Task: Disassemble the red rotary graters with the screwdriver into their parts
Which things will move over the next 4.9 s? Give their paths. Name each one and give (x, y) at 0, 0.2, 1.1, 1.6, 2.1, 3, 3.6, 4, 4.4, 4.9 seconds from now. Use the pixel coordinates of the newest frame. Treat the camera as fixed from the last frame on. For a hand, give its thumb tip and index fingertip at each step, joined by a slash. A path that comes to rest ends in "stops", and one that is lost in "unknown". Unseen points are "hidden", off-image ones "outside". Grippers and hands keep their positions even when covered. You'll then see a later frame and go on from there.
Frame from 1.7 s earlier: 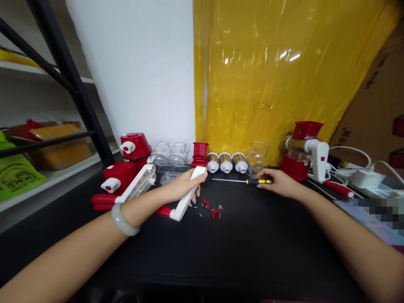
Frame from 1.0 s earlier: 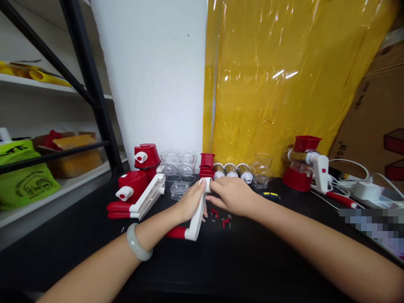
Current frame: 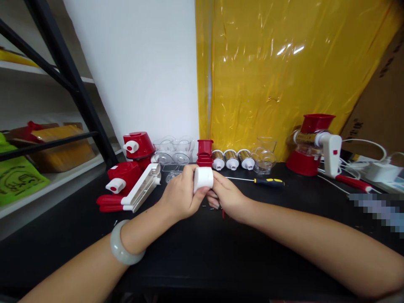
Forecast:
white crank with red grip: (203, 181) (189, 172) (190, 198) (192, 200) (194, 209) (202, 192) (201, 193) (203, 193) (206, 196) (207, 200)
white crank cover strip: hidden (200, 182) (235, 187) (243, 186) (256, 185) stops
small red latch clip: hidden hidden (198, 181) (203, 184) hidden hidden hidden (210, 184) (216, 188) (218, 194)
left hand: (206, 183)/(198, 169) (197, 173)/(192, 163) (201, 171)/(201, 190) (205, 174)/(207, 193) (214, 182)/(211, 202) (210, 197)/(210, 192) (212, 192)/(208, 192) (209, 193)/(207, 192) (213, 197)/(212, 197) (215, 201)/(218, 195)
right hand: (203, 173)/(207, 181) (208, 169)/(212, 180) (231, 180)/(238, 186) (212, 189)/(210, 189) (209, 198)/(210, 198) (215, 189)/(211, 189) (218, 189)/(214, 190) (228, 197)/(224, 200) (221, 186)/(216, 176) (220, 196)/(216, 188)

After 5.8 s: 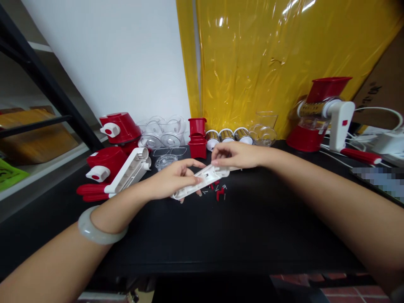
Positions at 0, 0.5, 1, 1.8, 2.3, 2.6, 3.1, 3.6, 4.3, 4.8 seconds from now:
white crank with red grip: (198, 182) (189, 168) (186, 165) (179, 181) (182, 175) (183, 173) (185, 168) (184, 163) (178, 175) (171, 190)
white crank cover strip: (236, 168) (237, 168) (208, 167) (184, 186) (185, 173) (186, 173) hidden hidden hidden hidden
clear plastic grater housing: (264, 130) (264, 130) (264, 130) (264, 130) (264, 130) (264, 130) (264, 130) (261, 133) (255, 120) (231, 139)
left hand: (204, 178)/(205, 168) (189, 177)/(186, 165) (189, 172)/(182, 161) (185, 170)/(179, 165) (184, 180)/(181, 167) (185, 179)/(181, 167) (185, 180)/(182, 165) (192, 166)/(180, 158) (202, 164)/(206, 141) (219, 150)/(252, 107)
right hand: (213, 166)/(214, 162) (240, 174)/(234, 165) (199, 166)/(206, 166) (187, 180)/(182, 175) (189, 188)/(188, 158) (189, 187)/(188, 160) (191, 164)/(190, 143) (254, 123)/(276, 108) (248, 123)/(258, 80) (216, 159)/(219, 102)

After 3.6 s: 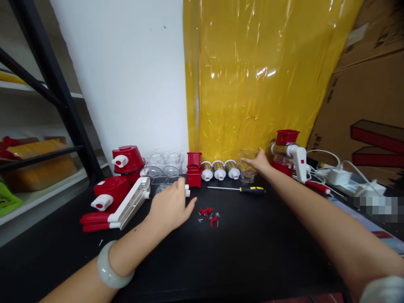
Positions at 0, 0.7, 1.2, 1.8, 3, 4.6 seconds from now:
black and yellow screwdriver: (240, 189) (240, 189) (240, 189) (241, 189) (269, 169) (280, 167)
white crank with red grip: (187, 193) (182, 206) (179, 217) stops
clear plastic grater housing: (248, 166) (241, 160) (224, 176) (195, 160) (203, 174) (194, 200)
left hand: (193, 196)/(183, 188) (202, 194)/(206, 177) (216, 184)/(235, 161) (187, 162)/(180, 160) (196, 176)/(184, 168) (181, 179)/(189, 179)
right hand: (242, 159)/(258, 147) (236, 163)/(240, 135) (214, 192)/(216, 154) (249, 189)/(251, 185) (284, 159)/(285, 165) (293, 159)/(294, 166)

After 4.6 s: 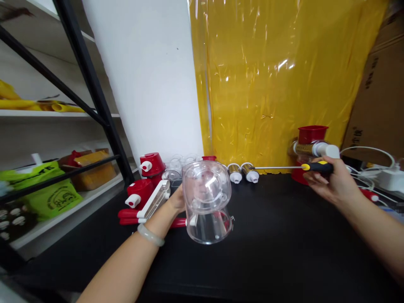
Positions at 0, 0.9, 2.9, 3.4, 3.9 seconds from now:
black and yellow screwdriver: (300, 167) (294, 165) (282, 172) (281, 174) (280, 174)
clear plastic grater housing: (206, 200) (217, 177) (221, 188) stops
left hand: (193, 180)/(202, 180) (214, 192)/(197, 173) (218, 199)/(214, 177) stops
right hand: (318, 159)/(319, 166) (316, 160)/(320, 165) (306, 168)/(306, 163) (302, 169)/(303, 170) (298, 166)/(302, 172)

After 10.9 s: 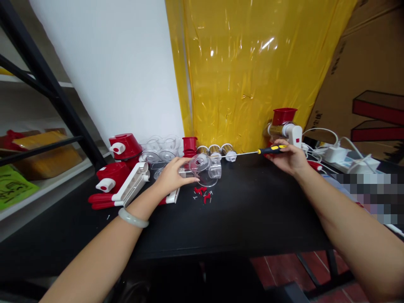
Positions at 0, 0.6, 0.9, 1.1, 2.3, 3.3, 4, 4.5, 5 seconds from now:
black and yellow screwdriver: (256, 151) (255, 153) (256, 152) (257, 152) (255, 153) (255, 154) (253, 160) (256, 158) (256, 155)
clear plastic grater housing: (201, 169) (201, 170) (201, 170) (201, 170) (201, 168) (201, 170) (204, 166) (207, 153) (200, 152)
left hand: (198, 180)/(193, 161) (197, 180)/(193, 160) (197, 180)/(193, 161) (197, 180)/(193, 161) (197, 180)/(193, 160) (198, 180)/(193, 160) (200, 161)/(206, 149) (199, 151)/(202, 139) (192, 161)/(197, 142)
right hand: (276, 144)/(277, 144) (271, 142)/(274, 149) (272, 143)/(275, 148) (273, 143)/(275, 148) (280, 137)/(273, 149) (279, 138)/(272, 148) (269, 148)/(271, 152) (273, 146)/(273, 150) (273, 145)/(276, 149)

